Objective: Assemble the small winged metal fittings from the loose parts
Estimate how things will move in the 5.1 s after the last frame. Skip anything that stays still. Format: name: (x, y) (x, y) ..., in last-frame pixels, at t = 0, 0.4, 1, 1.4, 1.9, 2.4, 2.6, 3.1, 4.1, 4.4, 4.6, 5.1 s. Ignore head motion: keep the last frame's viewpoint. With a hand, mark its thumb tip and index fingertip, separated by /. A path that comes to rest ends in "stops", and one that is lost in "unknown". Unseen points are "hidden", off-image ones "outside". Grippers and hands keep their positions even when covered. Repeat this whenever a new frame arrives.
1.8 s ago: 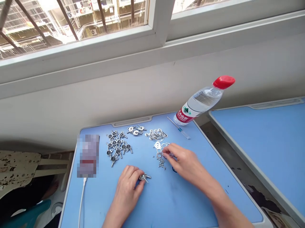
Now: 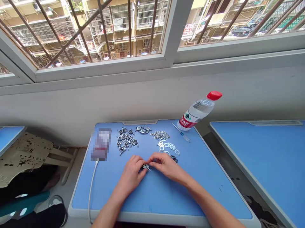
small screwdriver: hidden hidden hidden hidden hidden hidden (157, 154) (151, 160) (151, 162) stops
right hand: (151, 163)/(148, 165) (153, 164)/(150, 167) (152, 162)/(147, 162) (152, 163)/(147, 161) (150, 165)/(148, 165) (150, 155)/(151, 159) (151, 147)/(152, 156) (148, 152)/(151, 161) (151, 156)/(151, 164) (151, 160)/(145, 161) stops

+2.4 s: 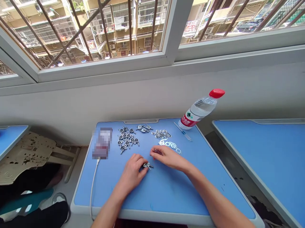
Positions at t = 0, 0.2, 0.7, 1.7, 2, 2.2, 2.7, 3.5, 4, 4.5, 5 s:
small screwdriver: hidden (158, 152) (152, 159) (151, 160) (151, 161) (150, 161) (151, 161) stops
right hand: (150, 154)/(152, 158) (152, 146)/(153, 155) (148, 150)/(152, 159) (151, 155)/(152, 162) (152, 158)/(146, 159) (150, 159)/(144, 158) (150, 159)/(144, 158) (152, 156)/(146, 156) stops

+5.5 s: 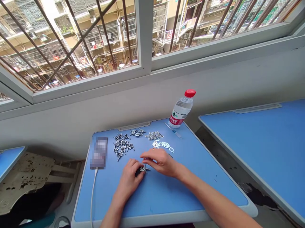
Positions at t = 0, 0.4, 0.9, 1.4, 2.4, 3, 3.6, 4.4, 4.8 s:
small winged metal fitting: (143, 169) (143, 169) (141, 165) (145, 168) (139, 168) (140, 168) (138, 165) stops
small screwdriver: (145, 163) (146, 163) (150, 153) hidden hidden hidden hidden hidden hidden
left hand: (143, 170)/(146, 168) (143, 170)/(145, 169) (141, 167)/(142, 162) (139, 173)/(143, 160) (139, 168)/(142, 167) (140, 167)/(143, 168) (138, 165)/(141, 165) (137, 168)/(137, 156) (136, 168)/(137, 156)
right hand: (144, 159)/(141, 160) (141, 162)/(142, 162) (149, 148)/(145, 147) (155, 138)/(152, 141) (152, 144)/(150, 147) (159, 152)/(158, 156) (165, 158)/(165, 162) (154, 157)/(152, 161) (147, 162)/(144, 165)

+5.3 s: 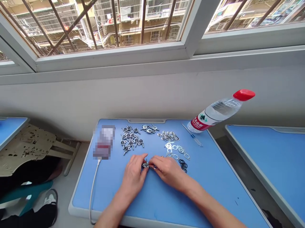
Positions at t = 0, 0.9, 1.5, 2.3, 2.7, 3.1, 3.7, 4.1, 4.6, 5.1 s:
small screwdriver: hidden (161, 155) (155, 160) (156, 163) (153, 162) stops
right hand: (154, 163)/(151, 168) (159, 155)/(154, 159) (157, 156)/(154, 162) (159, 161)/(155, 167) (155, 162)/(148, 161) (158, 160)/(147, 153) (155, 163)/(149, 164) (153, 159)/(149, 157) (155, 160)/(146, 155) (156, 161)/(146, 156)

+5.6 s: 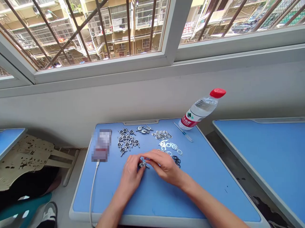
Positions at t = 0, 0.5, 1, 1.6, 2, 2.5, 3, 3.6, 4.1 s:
small winged metal fitting: (143, 165) (143, 165) (143, 164) (145, 162) (146, 158) (149, 157) stops
small screwdriver: (146, 160) (147, 160) (147, 160) (150, 158) (153, 155) (155, 153) (155, 153) (155, 155) (155, 156)
left hand: (141, 165)/(146, 158) (141, 165)/(146, 159) (141, 167)/(144, 155) (144, 164)/(145, 161) (147, 161)/(146, 159) (150, 160)/(148, 158) stops
right hand: (148, 160)/(140, 157) (147, 160)/(140, 158) (148, 159)/(142, 156) (151, 155)/(144, 151) (153, 152)/(147, 146) (155, 149)/(150, 143) (156, 149)/(151, 142) (155, 151)/(149, 147) (154, 154)/(148, 150)

